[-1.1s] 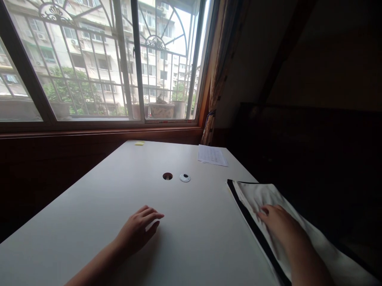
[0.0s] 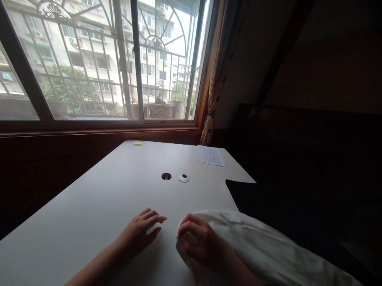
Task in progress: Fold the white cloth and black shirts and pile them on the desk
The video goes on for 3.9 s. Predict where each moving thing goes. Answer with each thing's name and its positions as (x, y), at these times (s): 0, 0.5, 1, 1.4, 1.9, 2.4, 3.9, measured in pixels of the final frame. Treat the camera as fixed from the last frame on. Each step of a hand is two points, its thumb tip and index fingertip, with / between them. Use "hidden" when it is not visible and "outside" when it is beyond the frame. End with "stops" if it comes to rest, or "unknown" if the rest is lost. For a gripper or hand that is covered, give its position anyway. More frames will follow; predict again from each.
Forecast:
soft white cloth: (257, 246) (244, 249) (237, 247) (168, 224) (154, 214) (179, 226) (174, 221)
left hand: (159, 227)/(168, 222) (170, 240)/(164, 249) (158, 223)/(163, 227) (128, 198)/(128, 199) (118, 188)/(119, 188) (154, 220)/(157, 202) (161, 249)/(172, 221)
right hand: (184, 241)/(181, 240) (172, 269)/(170, 265) (172, 262)/(169, 262) (191, 227)/(183, 221) (206, 208)/(206, 210) (207, 204)/(204, 203) (194, 215)/(188, 206)

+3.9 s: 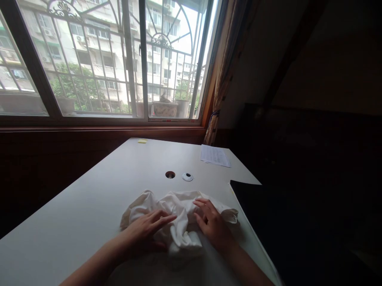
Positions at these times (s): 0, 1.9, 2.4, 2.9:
soft white cloth: (178, 218) hidden (85, 220) (67, 220)
right hand: (198, 214)/(192, 205) (193, 221)/(186, 222) (192, 221)/(186, 221) (196, 220)/(189, 218)

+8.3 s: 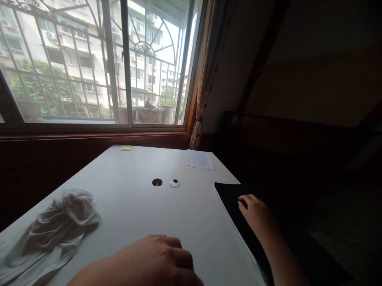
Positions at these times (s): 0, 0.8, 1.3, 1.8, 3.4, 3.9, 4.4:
black shirt with pink print: (263, 230) (270, 234) (240, 223) (213, 181) (174, 182) (157, 219) (163, 216)
left hand: outside (166, 243)/(177, 230) (175, 218)/(176, 178) (137, 172)/(144, 166) (102, 155)/(107, 146) (134, 175)/(138, 170) (161, 235)/(173, 213)
right hand: (241, 202)/(238, 199) (267, 195)/(264, 198) (228, 130)/(223, 129) unknown

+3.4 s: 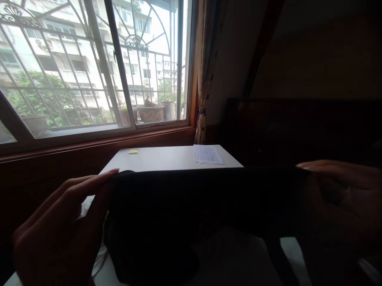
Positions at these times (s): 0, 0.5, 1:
black shirt with pink print: (194, 207) (176, 227) (180, 221)
left hand: (115, 186)/(118, 175) (147, 186)/(150, 179) (181, 240)/(189, 216)

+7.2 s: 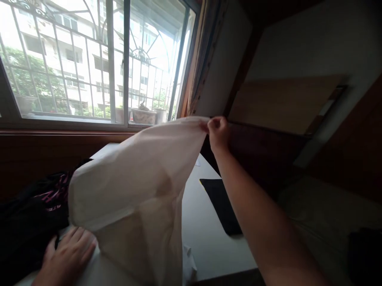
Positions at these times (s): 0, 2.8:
white button-up shirt: (137, 199) (173, 212)
left hand: (83, 252)/(94, 241) (170, 213)/(170, 190)
right hand: (210, 137)/(209, 137) (182, 190)/(182, 189)

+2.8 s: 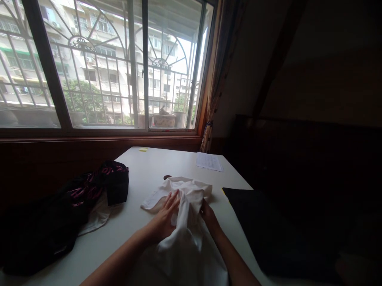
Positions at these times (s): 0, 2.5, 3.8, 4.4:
white button-up shirt: (186, 226) hidden (175, 236) (165, 238)
right hand: (197, 201)/(198, 199) (251, 205)/(247, 204) (220, 195)/(218, 195) (183, 220)/(184, 223)

